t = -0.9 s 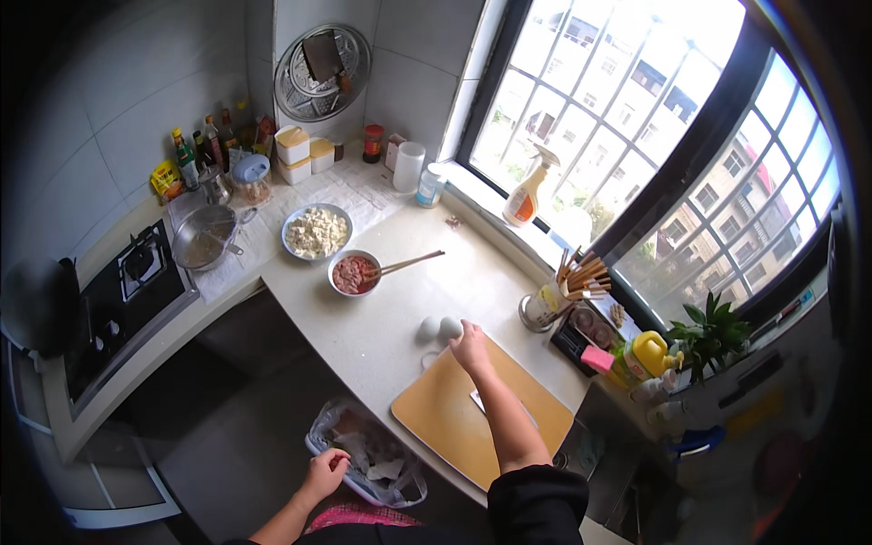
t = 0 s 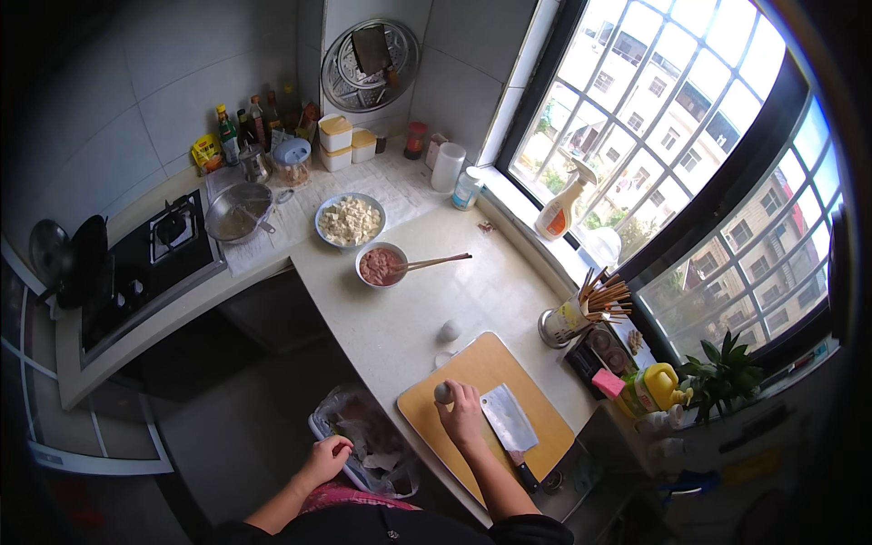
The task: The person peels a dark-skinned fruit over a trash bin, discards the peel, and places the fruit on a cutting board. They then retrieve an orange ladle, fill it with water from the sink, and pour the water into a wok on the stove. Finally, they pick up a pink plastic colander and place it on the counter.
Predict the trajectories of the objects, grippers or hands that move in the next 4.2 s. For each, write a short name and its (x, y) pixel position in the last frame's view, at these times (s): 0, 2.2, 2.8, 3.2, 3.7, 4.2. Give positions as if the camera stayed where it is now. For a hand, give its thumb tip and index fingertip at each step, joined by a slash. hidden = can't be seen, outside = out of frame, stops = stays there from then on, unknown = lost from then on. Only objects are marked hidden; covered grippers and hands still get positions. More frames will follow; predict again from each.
century egg: (443, 392) (366, 456) (357, 446) stops
left hand: (348, 448)/(350, 445) (361, 448)/(368, 442) (350, 443)/(354, 430) stops
right hand: (440, 402)/(450, 383) (377, 450)/(376, 445) (375, 448)/(373, 442) (370, 451)/(368, 439) (380, 445)/(377, 438) (364, 447)/(363, 429)

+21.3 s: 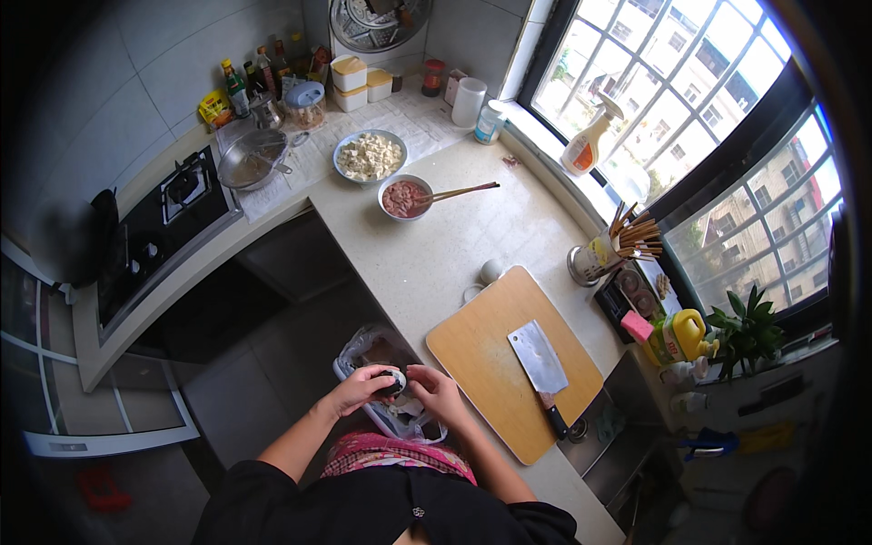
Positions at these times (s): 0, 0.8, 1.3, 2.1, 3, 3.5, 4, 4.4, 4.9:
left hand: (392, 378)/(396, 372) (399, 394)/(401, 374) (397, 394)/(402, 367) (400, 403)/(402, 371) (401, 379)/(400, 363) (399, 395)/(401, 364) stops

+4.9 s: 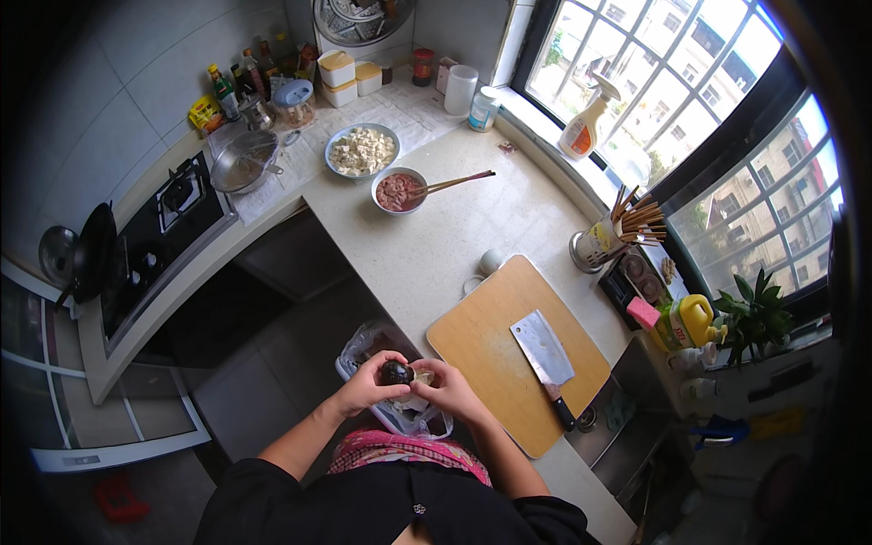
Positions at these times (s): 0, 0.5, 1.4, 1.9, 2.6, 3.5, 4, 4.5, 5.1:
century egg: (395, 375) (400, 377) (395, 364) (387, 350) (474, 301) (561, 330) (578, 357) (578, 348) (586, 354)
piece of eggshell: (424, 377) (430, 380) (431, 385) (434, 394) (440, 405) (471, 417) (486, 423) stops
left hand: (407, 392)/(406, 363) (404, 387)/(407, 359) (388, 365)/(397, 348) (387, 346)/(392, 337) (481, 302)/(477, 296) (552, 341)/(564, 325) (564, 366)/(578, 358) (574, 357)/(583, 342) (589, 350)/(595, 336)
right hand: (411, 387)/(411, 370) (419, 391)/(425, 372) (436, 398)/(440, 374) (435, 406)/(441, 387) (439, 415)/(447, 399) (468, 425)/(476, 409) (482, 430)/(489, 416) unknown

